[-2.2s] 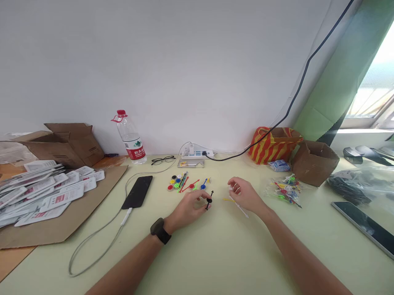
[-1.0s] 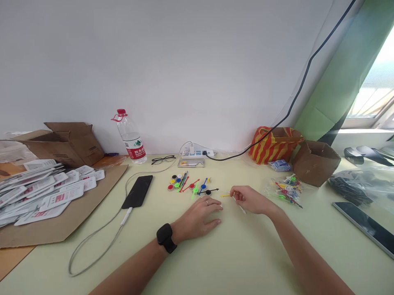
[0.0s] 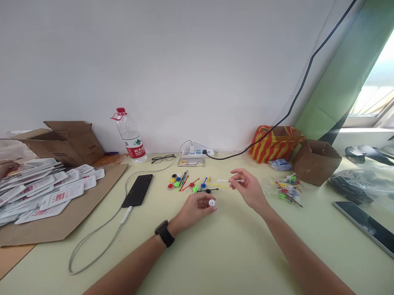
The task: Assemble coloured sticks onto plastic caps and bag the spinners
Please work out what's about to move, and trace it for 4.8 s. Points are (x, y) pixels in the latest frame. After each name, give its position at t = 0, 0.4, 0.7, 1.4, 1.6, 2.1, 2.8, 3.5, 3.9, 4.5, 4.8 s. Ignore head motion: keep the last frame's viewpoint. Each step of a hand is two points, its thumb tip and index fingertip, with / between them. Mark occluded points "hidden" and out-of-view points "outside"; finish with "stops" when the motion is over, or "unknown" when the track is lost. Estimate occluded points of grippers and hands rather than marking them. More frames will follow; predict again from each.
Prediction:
white plastic cap: (212, 202) (211, 201) (211, 201) (211, 199) (212, 196) (209, 193) (203, 185) (189, 176) stops
white stick: (225, 180) (212, 202) (211, 202) (209, 203) (211, 199) (210, 197) (203, 187) (188, 176) stops
yellow stick: (220, 188) (220, 188) (220, 188) (220, 188) (220, 188) (220, 188) (220, 188) (215, 186) (224, 189) (224, 179) (225, 179)
left hand: (219, 209)/(216, 204) (218, 207)/(219, 202) (217, 204)/(218, 203) (213, 198)/(214, 201) (211, 198)/(212, 192) (209, 194)/(209, 190) (201, 185)/(203, 181) (189, 177)/(189, 181) stops
right hand: (230, 178)/(231, 174) (215, 199)/(210, 190) (215, 200)/(210, 193) (217, 196)/(214, 189) (220, 190)/(218, 185) (220, 194)/(225, 172) (225, 186)/(224, 186) (226, 194)/(217, 188) (229, 191)/(225, 193) (231, 185)/(222, 182) (229, 183)/(223, 180)

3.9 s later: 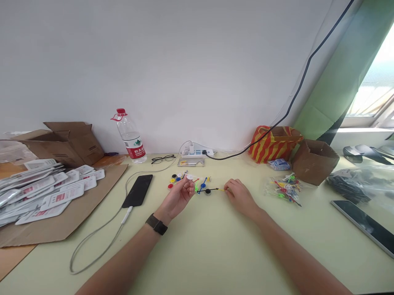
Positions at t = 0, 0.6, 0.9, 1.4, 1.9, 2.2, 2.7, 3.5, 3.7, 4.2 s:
white plastic cap: (190, 176) (190, 177) (190, 177) (192, 180) (212, 211) (215, 205) stops
white stick: (189, 176) (189, 177) (189, 178) (192, 180) (212, 209) (217, 207) stops
yellow stick: (224, 188) (224, 178) (225, 179) (224, 180) (226, 183) (225, 179) (220, 177) (220, 189) (216, 188) (226, 182)
yellow plastic cap: hidden hidden hidden hidden hidden hidden hidden (213, 190) (211, 195) (208, 196)
left hand: (189, 178)/(189, 181) (189, 177)/(189, 182) (188, 177)/(188, 183) (193, 182)/(191, 181) (214, 216)/(217, 211) (209, 206)/(218, 201) unknown
right hand: (229, 191)/(225, 193) (230, 185)/(222, 182) (229, 182)/(223, 180) (231, 185)/(223, 181) (225, 184)/(221, 185) (227, 183)/(222, 178) (222, 183)/(215, 179) (216, 193)/(213, 190) (215, 202)/(210, 198) (228, 190)/(222, 193)

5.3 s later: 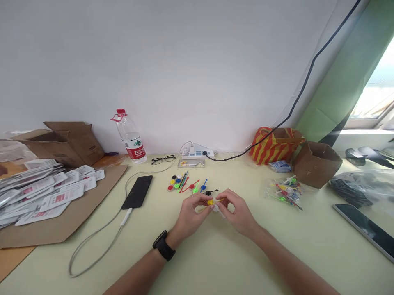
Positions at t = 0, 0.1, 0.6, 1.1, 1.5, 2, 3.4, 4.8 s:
left hand: (215, 207)/(215, 202) (215, 208)/(214, 203) (213, 203)/(215, 202) (210, 200)/(210, 192) (212, 204)/(212, 197) (212, 203)/(211, 197) (208, 207)/(213, 202) (210, 157)/(209, 150)
right hand: (218, 203)/(217, 205) (217, 204)/(217, 208) (219, 201)/(217, 202) (225, 197)/(221, 190) (223, 199)/(224, 181) (227, 194)/(221, 192) (234, 189)/(233, 183) (245, 145)/(245, 128)

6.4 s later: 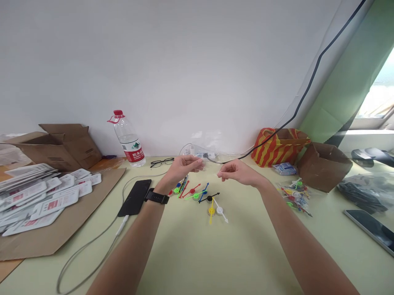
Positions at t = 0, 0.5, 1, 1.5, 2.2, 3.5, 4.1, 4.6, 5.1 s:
black spinner: (209, 198) (209, 198) (209, 198) (209, 198) (209, 198) (209, 198) (209, 199) (210, 199) (224, 182)
clear plastic bag: (207, 152) (211, 171) (208, 173) (208, 179) (207, 183) (193, 182) stops
left hand: (203, 162)/(204, 164) (205, 165)/(204, 165) (215, 175)/(211, 178) (218, 173)/(224, 175) (222, 178)/(227, 169) (199, 186)/(204, 170) unknown
right hand: (218, 177)/(220, 181) (221, 168)/(220, 171) (220, 167)/(219, 150) (217, 178)/(209, 175) (224, 191)/(206, 191) (228, 181)/(220, 179) (212, 201)/(212, 198) (214, 203)/(214, 200) (227, 178)/(225, 179)

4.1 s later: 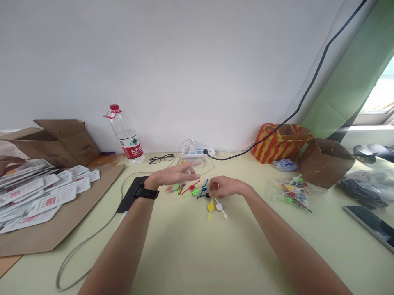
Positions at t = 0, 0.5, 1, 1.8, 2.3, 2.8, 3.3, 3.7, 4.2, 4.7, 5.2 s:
black spinner: (208, 195) (209, 195) (223, 178) (196, 190) (197, 190) (193, 191) (197, 194) stops
white plastic cap: (219, 206) (219, 206) (219, 206) (219, 206) (222, 207) (235, 158) (231, 163) (229, 167) (231, 173) (230, 171) (233, 167)
white stick: (220, 207) (220, 207) (220, 207) (220, 207) (223, 208) (234, 160) (229, 165) (227, 169) (231, 178) (230, 174) (233, 170)
yellow stick: (211, 208) (211, 208) (211, 208) (211, 208) (210, 208) (228, 152) (222, 160) (221, 167) (218, 172) (221, 172) (205, 191)
yellow plastic cap: (211, 206) (211, 206) (211, 206) (211, 206) (211, 208) (229, 152) (224, 158) (223, 164) (220, 169) (222, 170) (206, 191)
clear plastic bag: (190, 179) (188, 180) (190, 180) (196, 183) (198, 180) (196, 180) (199, 184) (200, 184) (200, 184) (200, 185) (204, 182)
right hand: (211, 198)/(211, 194) (213, 199)/(213, 197) (226, 175)/(224, 176) (229, 157)/(228, 159) (220, 208)/(217, 204) (237, 156)/(237, 155) (235, 155)/(233, 155) (229, 159)/(226, 160) (233, 166)/(225, 166) (237, 163)/(230, 159) (237, 156)/(229, 154)

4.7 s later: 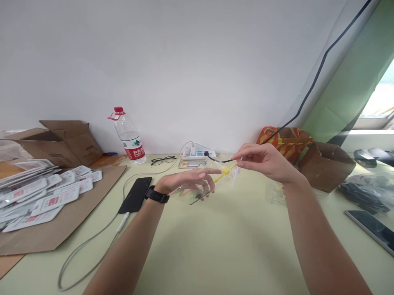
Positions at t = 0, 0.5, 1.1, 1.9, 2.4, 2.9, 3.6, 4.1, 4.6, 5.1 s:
black spinner: (199, 196) (201, 194) (206, 185) (208, 183) (193, 149) hidden hidden hidden (214, 187) (216, 188)
white plastic cap: (235, 171) (237, 168) (219, 162) (217, 171) (189, 148) hidden hidden hidden (220, 177) (223, 180)
white stick: (235, 175) (237, 171) (217, 165) (215, 173) hidden hidden hidden hidden (223, 173) (226, 176)
yellow stick: (224, 173) (208, 192) (209, 184) (207, 187) hidden hidden hidden hidden hidden hidden
yellow plastic cap: (225, 170) (209, 192) (211, 183) (211, 181) (191, 148) (179, 151) (182, 156) (200, 165) (217, 182) (220, 183)
clear plastic bag: (203, 186) (206, 184) (207, 176) (211, 170) (199, 148) (183, 145) (188, 147) (205, 159) (222, 183) (224, 183)
blue spinner: (206, 190) (206, 190) (206, 190) (206, 190) (206, 190) (209, 192) (210, 193) (244, 155) (241, 154) (239, 158)
green spinner: (198, 194) (198, 194) (198, 194) (198, 194) (198, 194) (198, 194) (204, 191) (239, 160) (238, 160) (241, 167)
left hand: (207, 175)/(222, 172) (211, 176)/(225, 172) (214, 169)/(225, 162) (202, 158)/(224, 169) (196, 154)/(196, 152) (195, 157)/(189, 151) (194, 156)/(192, 156) (212, 169)/(208, 167) (229, 187)/(225, 186) (229, 189)/(224, 189)
right hand: (239, 164)/(233, 161) (239, 158)/(232, 156) (226, 152)/(220, 150) (227, 154)/(221, 144) (220, 162)/(217, 154) (209, 191)/(204, 191) (216, 196)/(215, 198) (246, 158)/(245, 163) (247, 155)/(245, 160) (244, 157)/(244, 164)

